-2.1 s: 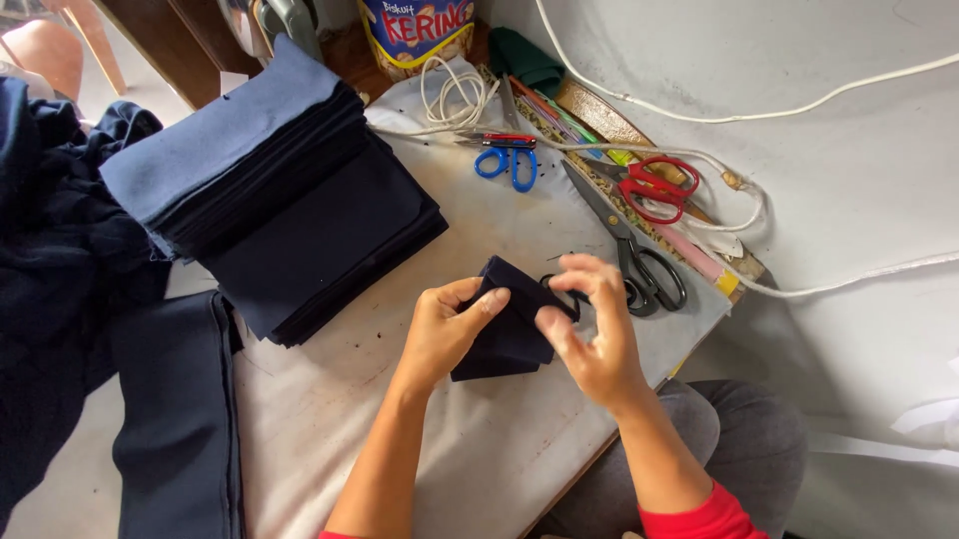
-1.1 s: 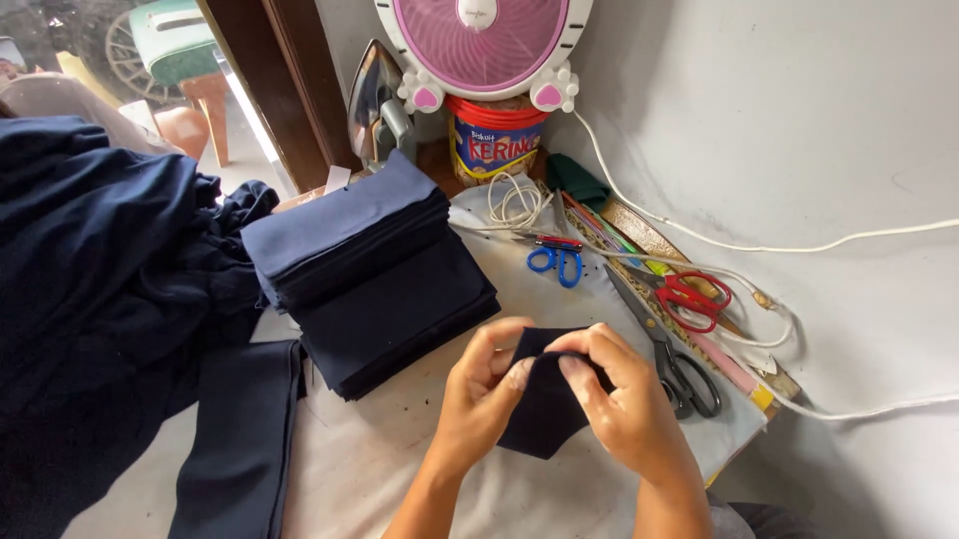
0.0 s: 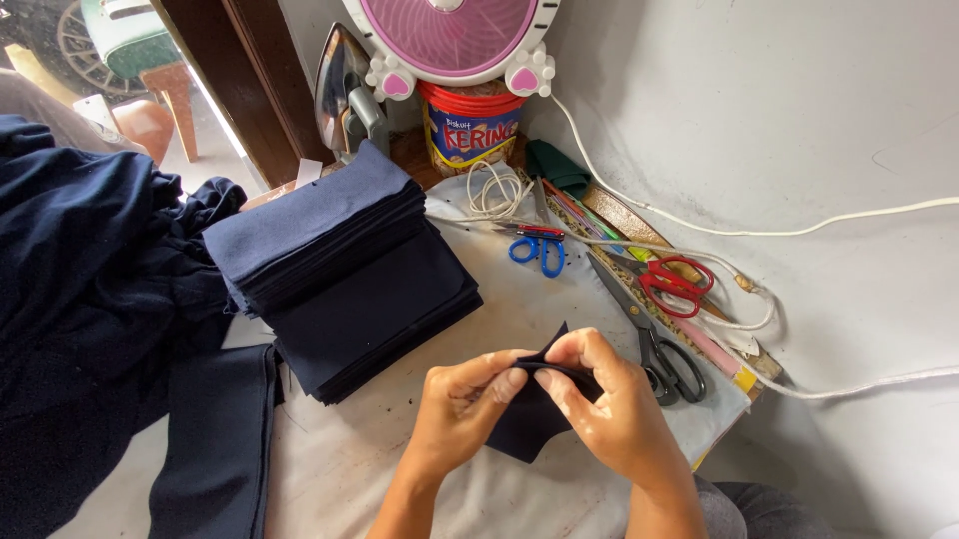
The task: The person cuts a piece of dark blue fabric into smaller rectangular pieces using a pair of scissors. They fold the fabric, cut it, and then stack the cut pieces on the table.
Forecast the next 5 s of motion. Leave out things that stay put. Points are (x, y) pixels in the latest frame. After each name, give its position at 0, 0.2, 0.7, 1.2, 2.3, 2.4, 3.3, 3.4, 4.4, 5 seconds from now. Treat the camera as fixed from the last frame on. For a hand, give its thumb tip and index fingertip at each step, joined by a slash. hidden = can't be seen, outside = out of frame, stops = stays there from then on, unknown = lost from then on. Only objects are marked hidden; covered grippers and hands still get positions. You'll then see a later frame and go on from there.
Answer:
short dark navy fabric piece: (535, 401) (525, 400) (528, 410) (544, 434) (562, 427) (561, 437) (523, 418) (520, 421) (526, 437) (534, 441)
large black tailor scissors: (641, 322) (641, 322) (641, 322) (641, 322) (641, 322) (641, 322) (642, 320) (642, 321) (613, 433) (613, 440)
left hand: (522, 375)/(535, 359) (497, 373)/(514, 362) (499, 387)/(522, 376) (545, 432)/(554, 413) (621, 469)/(615, 428) (612, 452)/(603, 424) (540, 388)/(535, 376) (538, 389)/(534, 376) (541, 401)/(558, 399) (560, 404)/(563, 401)
right hand: (546, 376)/(554, 367) (568, 382)/(566, 380) (575, 393)/(586, 389) (567, 413)/(582, 412) (616, 452)/(600, 436) (630, 437)/(602, 426) (656, 378)/(669, 359) (657, 381)/(672, 363) (616, 521)/(653, 468) (614, 523)/(663, 497)

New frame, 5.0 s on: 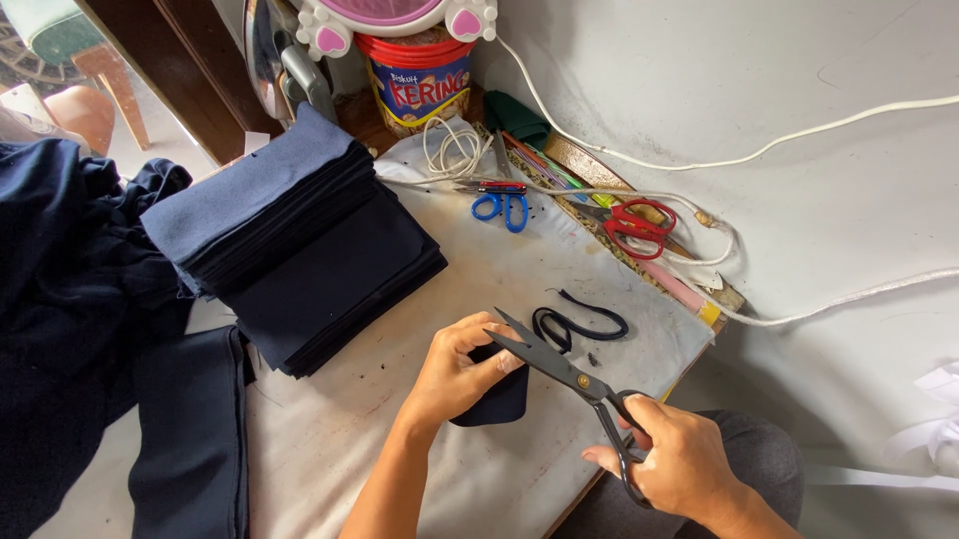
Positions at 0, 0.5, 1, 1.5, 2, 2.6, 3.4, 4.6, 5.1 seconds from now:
short dark navy fabric piece: (499, 389) (501, 383) (502, 363) (400, 264) (366, 262) (348, 268) stops
large black tailor scissors: (583, 382) (594, 325) (596, 280) stops
left hand: (521, 352)/(526, 349) (525, 345)/(527, 346) (502, 333)/(498, 319) (304, 339)/(292, 314) (257, 275)/(232, 260) (251, 302)/(215, 285) outside outside outside
right hand: (587, 458)/(631, 430) (598, 394)/(628, 390) (538, 364)/(520, 325) (456, 184)/(451, 183) (373, 236)/(380, 236) (242, 355)/(227, 327) (241, 375)/(230, 327) outside outside

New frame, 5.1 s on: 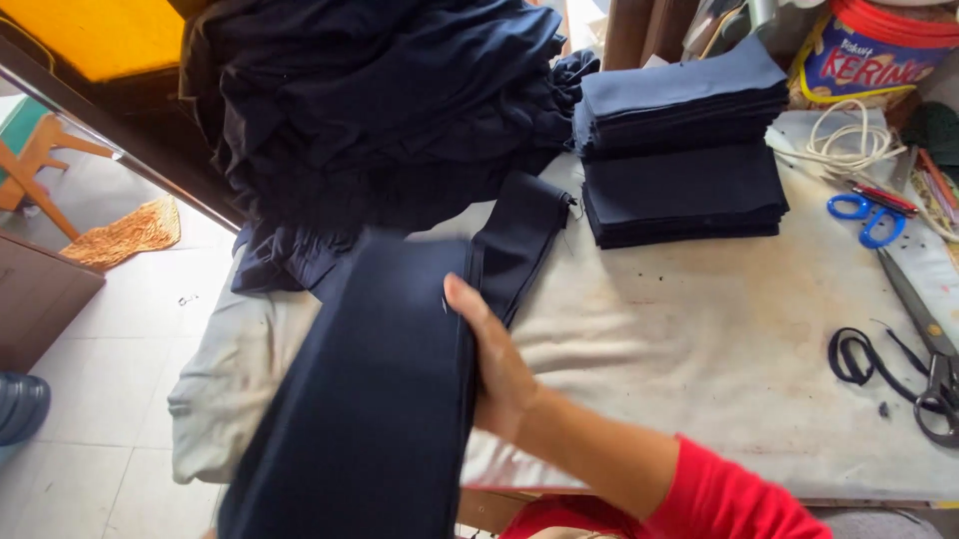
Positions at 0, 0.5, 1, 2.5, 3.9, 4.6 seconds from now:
thick stack of long blue fabric strips: (375, 412) (459, 303) (470, 291) (486, 282) (506, 258) (506, 258)
left hand: (315, 425)/(336, 330) (423, 345)/(424, 305) (425, 296)/(426, 293) (515, 221)/(520, 197) (482, 305)/(477, 313) (609, 396)/(601, 404)
right hand: (450, 274)/(401, 307) (515, 213)/(497, 226) (451, 366)/(445, 365) (468, 388)/(493, 404) (694, 411)/(686, 434) (590, 424)/(609, 343)

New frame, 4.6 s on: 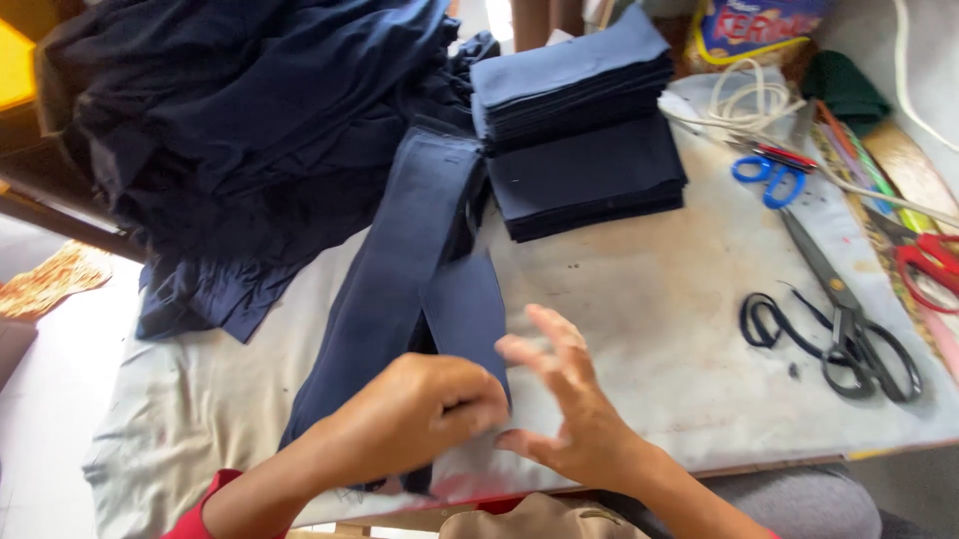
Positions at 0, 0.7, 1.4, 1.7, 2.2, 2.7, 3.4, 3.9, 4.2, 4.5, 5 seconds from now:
large black tailor scissors: (845, 305) (845, 305) (845, 305) (845, 305) (845, 305) (845, 305) (840, 326) (750, 419) (702, 440) (729, 420) (732, 416)
long dark navy fabric strip: (468, 322) (692, 339) (700, 357) (734, 313) (705, 273) (701, 269) (692, 254) (689, 242) (701, 242) (705, 245) (705, 252)
left hand: (496, 413)/(492, 421) (686, 203)/(696, 203) (644, 400)/(721, 378) (674, 368)/(676, 361) (683, 342)/(656, 333) (707, 300)/(695, 277) (679, 304)/(625, 258) (677, 282)/(632, 225) (683, 281)/(685, 226) (691, 303)/(711, 256) (699, 332)/(722, 275)
right hand: (497, 436)/(505, 351) (710, 396)/(698, 376) (753, 455)/(738, 428) (958, 328)/(888, 285) (776, 276)/(779, 268) (730, 339)/(721, 316) (829, 388)/(851, 376) (745, 499)/(709, 488) (694, 512)/(674, 514) (712, 490)/(689, 492) (714, 484)/(697, 485)

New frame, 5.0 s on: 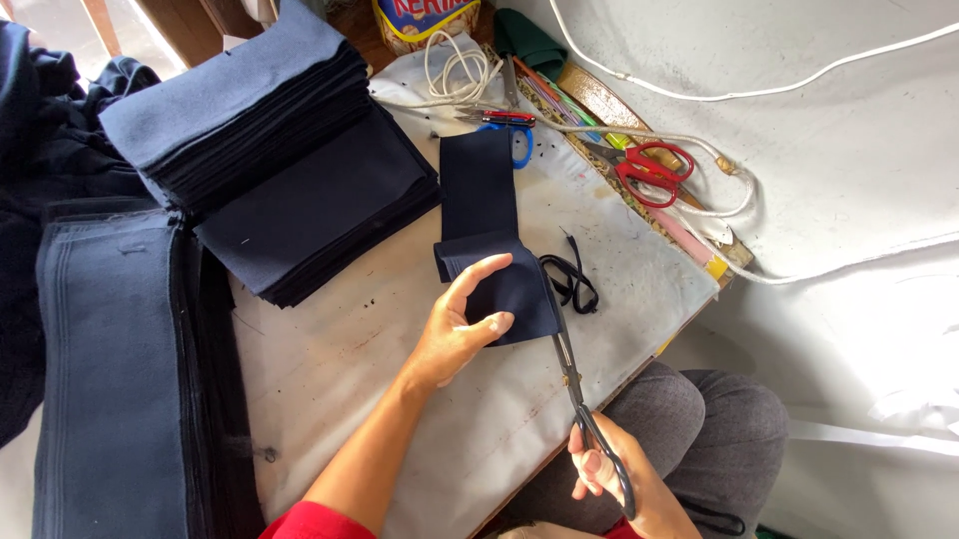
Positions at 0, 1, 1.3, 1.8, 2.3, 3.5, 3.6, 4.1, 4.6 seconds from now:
large black tailor scissors: (571, 380) (587, 398) (572, 397) (559, 374) (569, 367) (574, 353) (574, 352) (563, 375) (563, 366)
long dark navy fabric strip: (484, 244) (491, 250) (489, 250) (482, 247) (488, 252) (492, 266) stops
left hand: (512, 323)/(508, 259) (516, 325)/(508, 272) (505, 328)/(490, 272) (504, 337)/(503, 277) (516, 350)/(516, 285) (527, 359)/(517, 283) (527, 357)/(515, 282) (510, 331)/(512, 303) (516, 356)/(510, 276)
right hand: (584, 456)/(573, 454) (570, 462)/(576, 479) (563, 464)/(580, 477) (582, 474)/(574, 476) (577, 464)/(578, 477) (581, 454)/(573, 473) (575, 450)/(577, 479) (562, 466)/(583, 479) (571, 453)/(577, 483)

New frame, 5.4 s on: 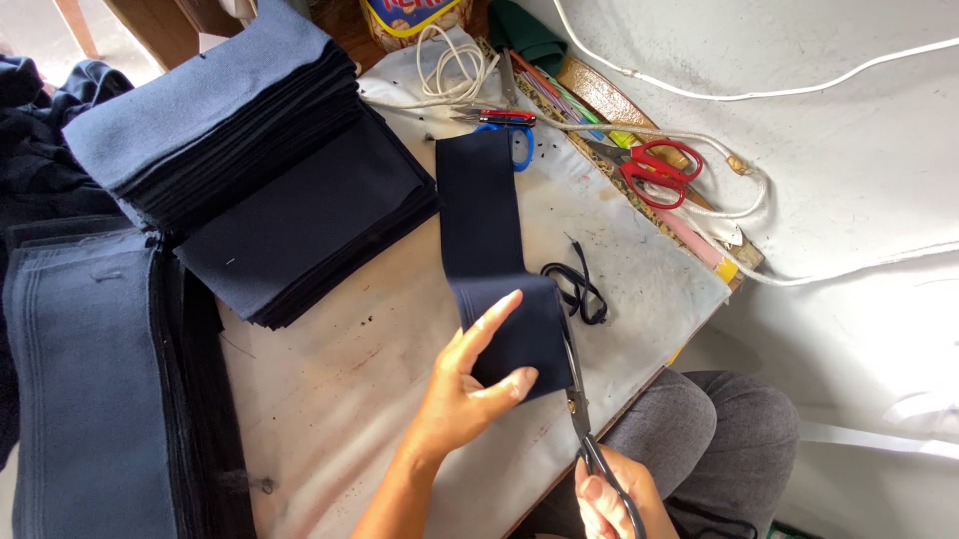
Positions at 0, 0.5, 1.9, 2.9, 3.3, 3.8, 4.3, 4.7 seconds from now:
long dark navy fabric strip: (491, 280) (494, 278) (497, 285) (501, 294) (500, 297) (504, 305) (506, 314) (501, 313)
left hand: (524, 375)/(518, 299) (523, 357)/(511, 299) (520, 355)/(511, 299) (522, 369)/(515, 296) (523, 368)/(514, 294) (522, 373)/(520, 298) (521, 371)/(514, 292) (507, 344)/(482, 278)
right hand: (584, 478)/(586, 501) (570, 476)/(584, 508) (568, 477)/(582, 501) (575, 474)/(582, 499) (568, 468)/(584, 492) (573, 464)/(584, 492) (592, 470)/(578, 496) (599, 495)/(580, 505)

